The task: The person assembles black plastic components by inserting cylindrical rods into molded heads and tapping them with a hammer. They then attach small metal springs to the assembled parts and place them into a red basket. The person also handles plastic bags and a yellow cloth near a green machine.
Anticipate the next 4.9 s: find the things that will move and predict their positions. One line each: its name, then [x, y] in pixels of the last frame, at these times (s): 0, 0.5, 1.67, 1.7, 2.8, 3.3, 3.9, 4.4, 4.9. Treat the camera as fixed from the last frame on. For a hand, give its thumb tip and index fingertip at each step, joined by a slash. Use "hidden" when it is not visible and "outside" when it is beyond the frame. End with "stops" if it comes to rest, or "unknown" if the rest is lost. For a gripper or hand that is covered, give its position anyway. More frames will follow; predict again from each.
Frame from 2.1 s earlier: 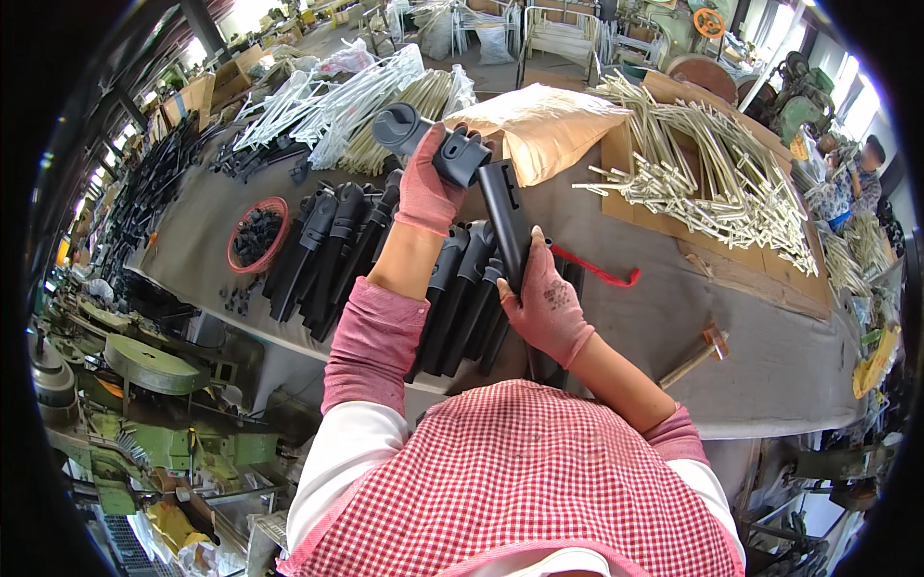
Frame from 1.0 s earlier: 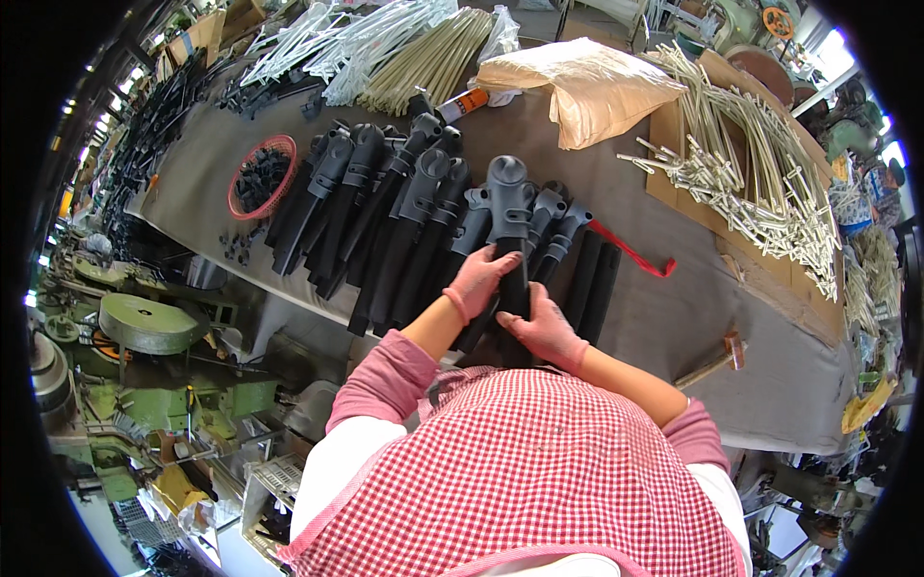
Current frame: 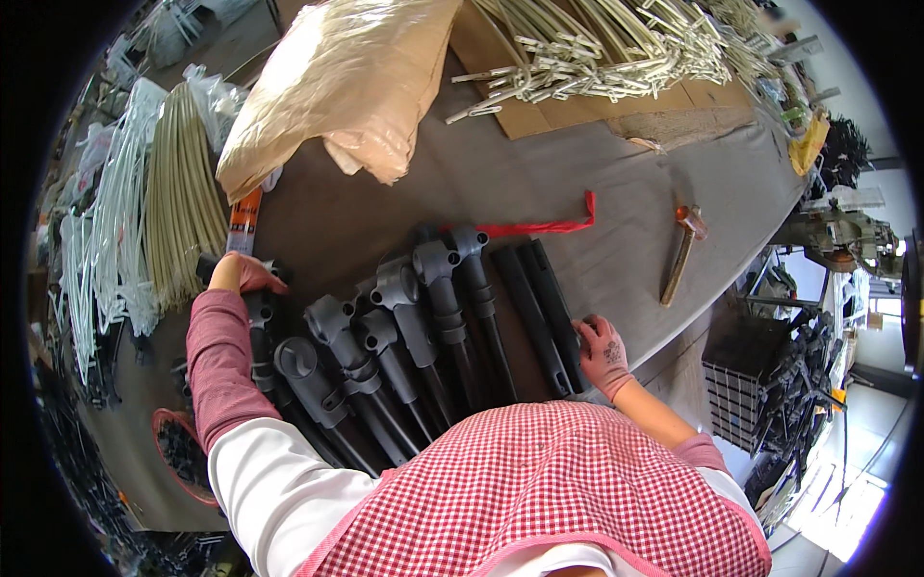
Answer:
grey molded plastic head: [270, 274] [243, 242] [302, 304] [302, 315] [408, 279] stops
black slotted tube: [556, 310] [559, 293] [529, 332] [534, 338] [455, 375] [446, 387] stops
grey molded plastic head: [208, 268] [208, 268] [208, 268] [208, 268] [208, 268] [207, 264] [153, 271] [284, 458] [428, 518]
black slotted tube: [530, 317] [530, 317] [530, 317] [530, 317] [530, 317] [530, 317] [570, 319] [602, 378] [570, 461]
left hand: [285, 295]/[273, 304] [265, 201]/[260, 204] [309, 386]/[318, 302] [310, 405]/[315, 322] [283, 392]/[282, 387] [220, 282]/[226, 255] [181, 285]/[164, 281] [247, 486]/[289, 415] [464, 543]/[464, 458]
right hand: [580, 342]/[576, 319] [567, 332]/[582, 306] [551, 397]/[557, 368] [553, 404]/[559, 375] [447, 371]/[460, 345] [498, 339]/[504, 321] [575, 310]/[559, 293] [575, 391]/[556, 363] [551, 469]/[549, 455]

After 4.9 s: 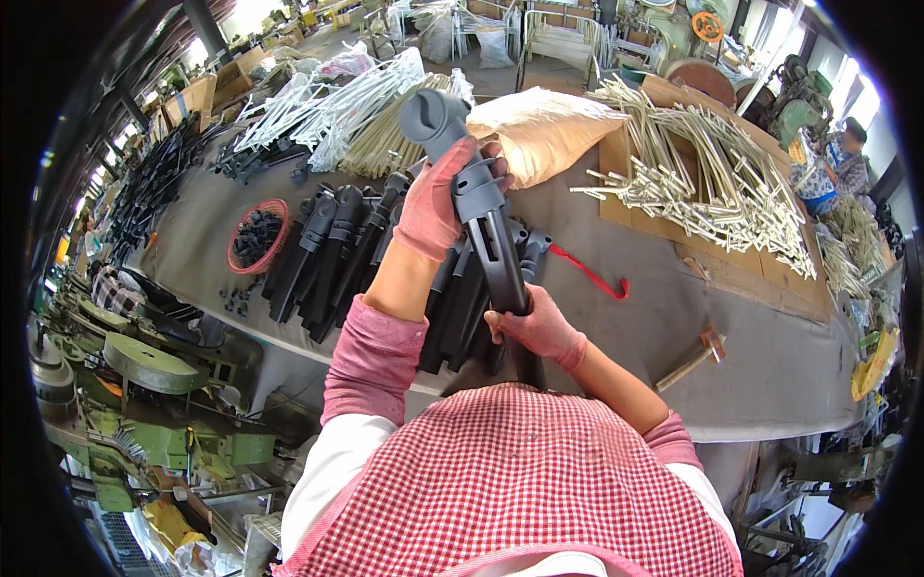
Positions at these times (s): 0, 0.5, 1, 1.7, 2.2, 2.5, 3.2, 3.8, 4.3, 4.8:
grey molded plastic head: [453, 149] [480, 138] [586, 333] [549, 407] [544, 410] [545, 410] [542, 410] [516, 397] [538, 354] [380, 208]
black slotted tube: [505, 281] [515, 286] [606, 286] [563, 373] [560, 373] [563, 373] [559, 375] [556, 359] [582, 281] [473, 308]
wooden-handled hammer: [696, 359] [696, 359] [696, 359] [661, 363] [644, 349] [643, 341] [621, 359] [602, 340] [629, 335] [629, 335]
left hand: [460, 143]/[481, 143] [507, 156]/[507, 147] [563, 372]/[571, 367] [511, 430]/[513, 409] [510, 434]/[510, 411] [510, 429]/[512, 411] [506, 430]/[508, 412] [503, 418]/[504, 408] [544, 382]/[552, 364] [387, 194]/[414, 187]
right hand: [487, 316]/[493, 309] [491, 319]/[494, 315] [623, 282]/[605, 281] [652, 398]/[643, 413] [639, 383]/[641, 398] [637, 382]/[638, 394] [618, 398]/[623, 410] [604, 369]/[609, 382] [569, 315]/[559, 319] [483, 355]/[487, 339]

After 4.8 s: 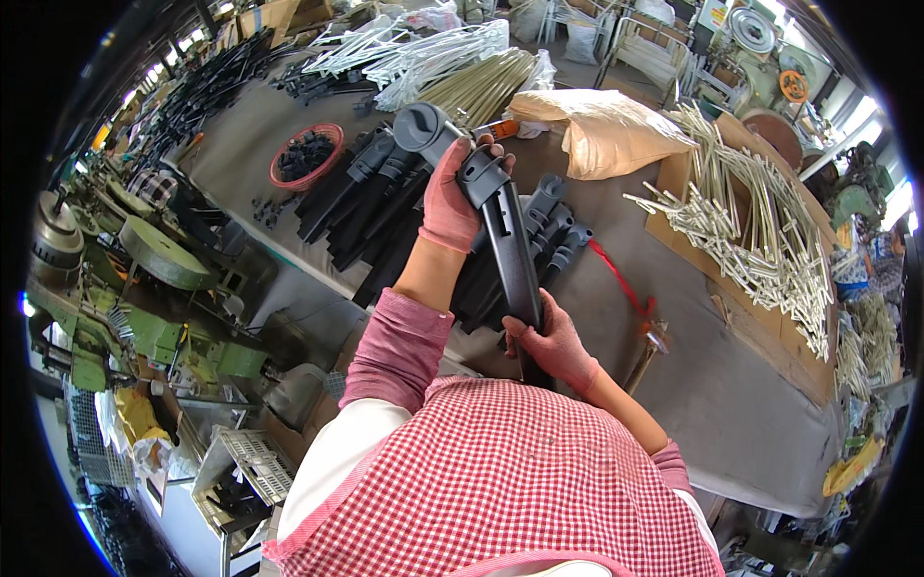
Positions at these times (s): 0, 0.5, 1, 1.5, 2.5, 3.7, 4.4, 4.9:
grey molded plastic head: [448, 149] [608, 226] [578, 256] [526, 222] hidden hidden hidden hidden
black slotted tube: [514, 267] [579, 323] [542, 331] [510, 290] hidden hidden hidden hidden
red plastic basket of black clips: [306, 156] [306, 156] [306, 156] [306, 156] [321, 168] [308, 158] stops
small black plastic clip: hidden hidden hidden hidden hidden [283, 149] [268, 136] [271, 133]
small metal spring: hidden hidden hidden hidden hidden [304, 145] [277, 137] [276, 136]
left hand: [458, 138]/[486, 139] [530, 313]/[533, 310] [350, 336]/[350, 339] [323, 237]/[320, 251] [295, 174]/[294, 172] [278, 150]/[281, 146] [272, 137]/[278, 136] [275, 134]/[280, 137]
right hand: [506, 320]/[512, 306] [576, 300]/[578, 302] [553, 290]/[559, 274] [367, 302]/[364, 285] [355, 187]/[362, 182] [306, 143]/[305, 144] [278, 134]/[278, 140] [276, 132]/[280, 131]

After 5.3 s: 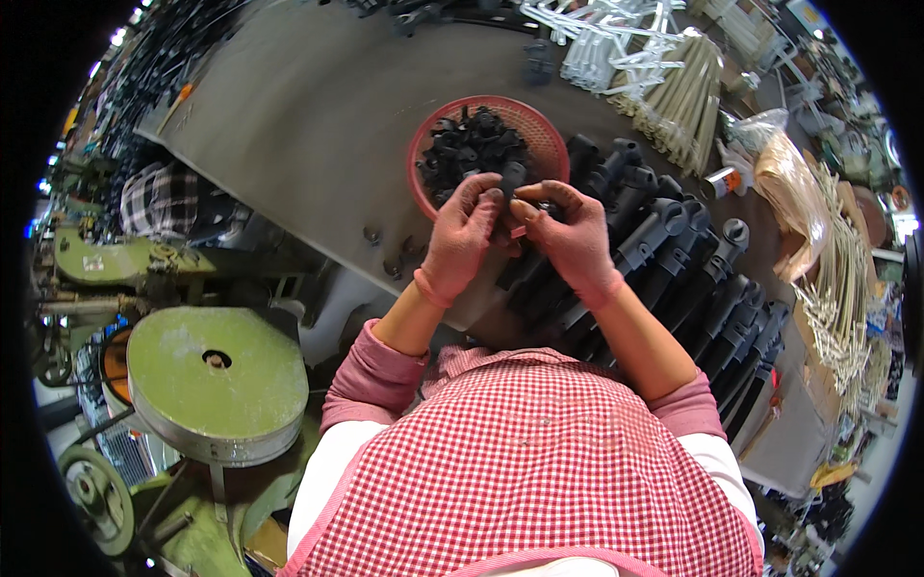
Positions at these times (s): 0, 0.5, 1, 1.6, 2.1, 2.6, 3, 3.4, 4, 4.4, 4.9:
small black plastic clip: [510, 183] [474, 295] hidden hidden hidden hidden hidden hidden hidden hidden hidden
small black plastic clip: hidden hidden hidden hidden [497, 188] [490, 204] [503, 196] [547, 228] [513, 229] [490, 310] hidden
small metal spring: hidden hidden hidden hidden [531, 208] [520, 221] [533, 199] [560, 210] hidden hidden hidden
left hand: [496, 194]/[510, 189] [465, 302]/[470, 298] [505, 207]/[502, 200] [527, 187]/[527, 186] [508, 206]/[519, 192] [512, 223]/[519, 213] [524, 208]/[525, 195] [552, 236]/[543, 222] [500, 240]/[504, 235] [480, 318]/[491, 312] [446, 268]/[445, 258]
right hand: [518, 204]/[515, 198] [482, 318]/[479, 299] [470, 307]/[478, 299] [548, 271]/[540, 267] [550, 215]/[531, 213] [525, 234]/[520, 219] [541, 213]/[530, 202] [562, 202]/[543, 196] [521, 248]/[518, 231] [491, 334]/[483, 313] [496, 283]/[499, 281]

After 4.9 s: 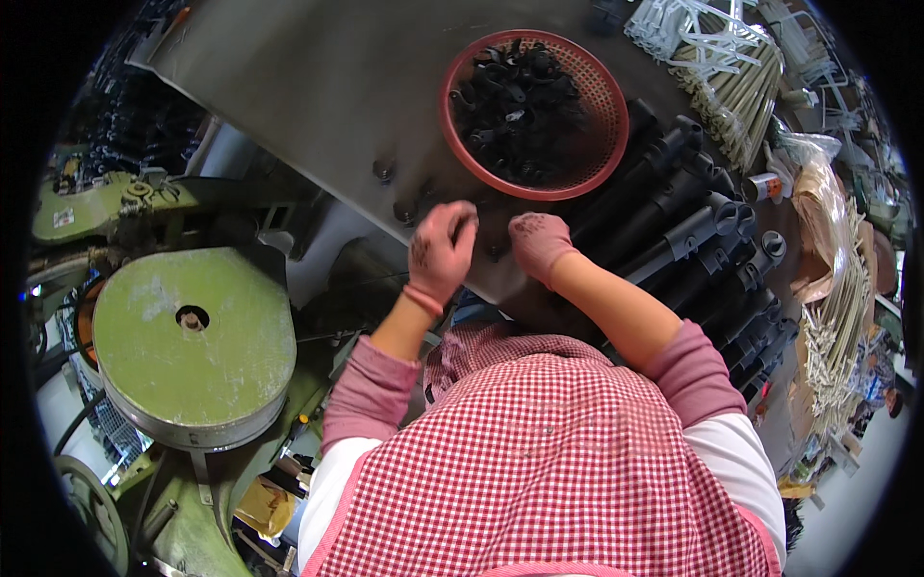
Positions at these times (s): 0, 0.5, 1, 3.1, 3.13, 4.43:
left hand: [471, 222]/[472, 211] [529, 146]/[529, 131] [546, 165]/[540, 146] [490, 150]/[484, 141] [492, 144]/[486, 135] [592, 234]/[596, 206]
right hand: [520, 243]/[522, 240] [572, 242]/[557, 243] [630, 226]/[616, 220] [503, 276]/[499, 271] [511, 272]/[505, 268] [597, 256]/[586, 237]

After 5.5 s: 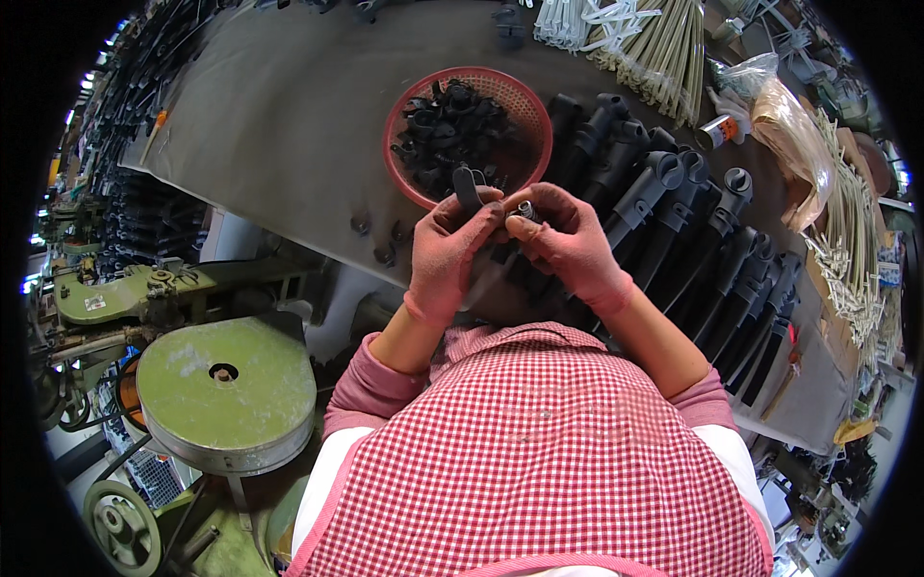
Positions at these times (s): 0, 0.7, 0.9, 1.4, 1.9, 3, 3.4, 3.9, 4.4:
small black plastic clip: [466, 189] [479, 250] [389, 223] [380, 213] [371, 204] [371, 204] [371, 204] [371, 204] hidden
small black plastic clip: hidden hidden hidden hidden [439, 137] [458, 194] [493, 191] [463, 248] hidden
small metal spring: [524, 211] [504, 261] hidden hidden hidden hidden hidden hidden hidden
small metal spring: hidden hidden hidden hidden [537, 199] [503, 215] [509, 209] hidden hidden
left hand: [481, 202]/[492, 190] [473, 265]/[477, 256] [398, 232]/[395, 227] [408, 152]/[408, 149] [443, 156]/[446, 151] [480, 210]/[490, 201] [487, 211]/[501, 196] [457, 259]/[458, 247] [365, 215]/[364, 207]
right hand: [518, 220]/[510, 205] [492, 258]/[487, 259] [515, 226]/[505, 246] [559, 218]/[547, 214] [534, 206]/[520, 211] [550, 183]/[541, 181] [516, 214]/[510, 208] [469, 278]/[464, 250] [402, 238]/[398, 224]

